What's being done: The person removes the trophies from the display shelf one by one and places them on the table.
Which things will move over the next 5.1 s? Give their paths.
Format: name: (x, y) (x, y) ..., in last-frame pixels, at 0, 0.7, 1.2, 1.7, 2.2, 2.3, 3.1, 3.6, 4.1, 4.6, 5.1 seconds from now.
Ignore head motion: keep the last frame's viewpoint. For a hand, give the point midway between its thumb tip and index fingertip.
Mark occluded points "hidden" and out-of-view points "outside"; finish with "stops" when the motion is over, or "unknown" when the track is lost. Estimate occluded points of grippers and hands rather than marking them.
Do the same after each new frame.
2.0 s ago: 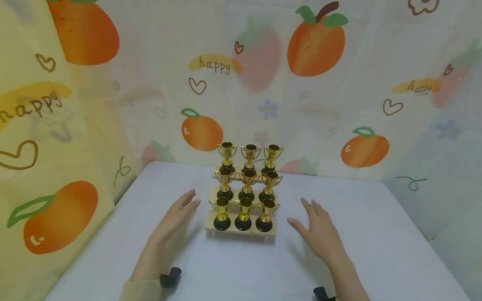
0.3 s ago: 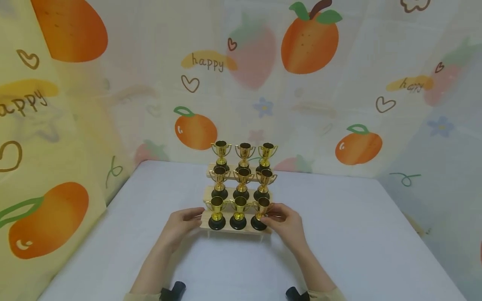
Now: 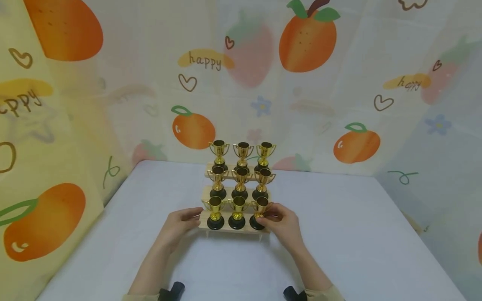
small gold trophy: (260, 213) (260, 213) (262, 213) (279, 211) (295, 201) (295, 199) (294, 190) (293, 192) (293, 193) (293, 196) (294, 197)
right hand: (255, 215) (253, 216) (255, 216) (272, 214) (287, 203) (287, 202) (287, 193) (285, 193) (285, 194) stops

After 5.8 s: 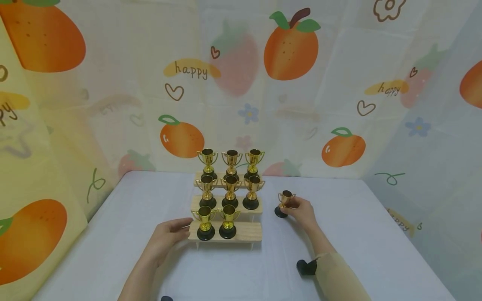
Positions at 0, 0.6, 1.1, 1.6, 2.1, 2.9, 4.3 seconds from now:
right hand: (278, 205) (278, 205) (278, 202) (287, 191) (293, 183) (247, 209) (225, 222)

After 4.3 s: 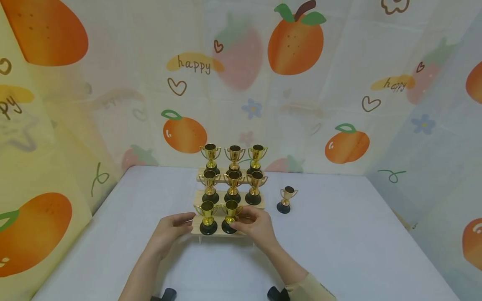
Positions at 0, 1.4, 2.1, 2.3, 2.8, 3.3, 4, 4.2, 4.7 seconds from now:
small gold trophy: (230, 217) (230, 217) (233, 217) (236, 217) (245, 216) (256, 216) (277, 212) (287, 209) (304, 205)
right hand: (228, 218) (225, 220) (229, 221) (231, 221) (240, 220) (251, 220) (271, 214) (280, 211) (296, 206)

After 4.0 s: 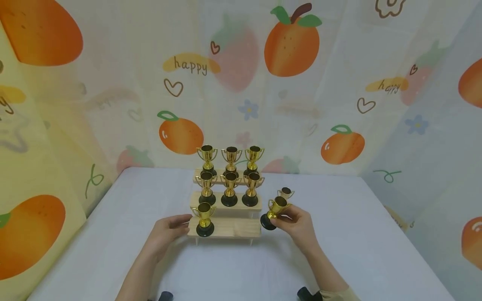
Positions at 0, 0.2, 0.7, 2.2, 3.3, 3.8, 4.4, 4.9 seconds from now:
small gold trophy: (274, 213) (284, 210) (299, 205) (306, 200) (304, 202) stops
right hand: (268, 215) (277, 212) (293, 207) (300, 200) (298, 202) stops

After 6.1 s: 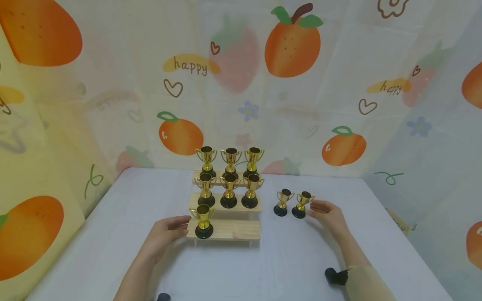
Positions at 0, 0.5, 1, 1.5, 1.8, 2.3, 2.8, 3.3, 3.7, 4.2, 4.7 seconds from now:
right hand: (304, 204) (297, 214) (272, 217) (239, 223) (224, 220) (210, 216) (202, 220) (198, 222) (197, 222) (198, 224) (200, 225)

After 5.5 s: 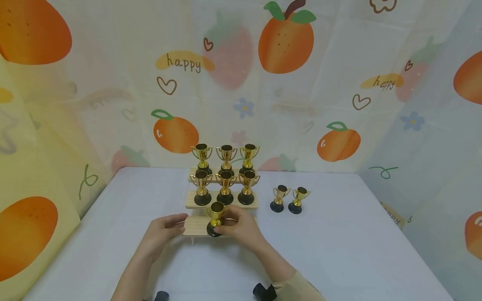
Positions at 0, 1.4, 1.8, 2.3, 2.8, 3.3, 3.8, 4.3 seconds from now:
small gold trophy: (215, 218) (261, 216) (276, 208) (295, 201) (312, 197) (322, 196) (322, 198) (320, 200)
right hand: (210, 221) (256, 220) (268, 212) (287, 203) (304, 198) (313, 197) (314, 198) (313, 201)

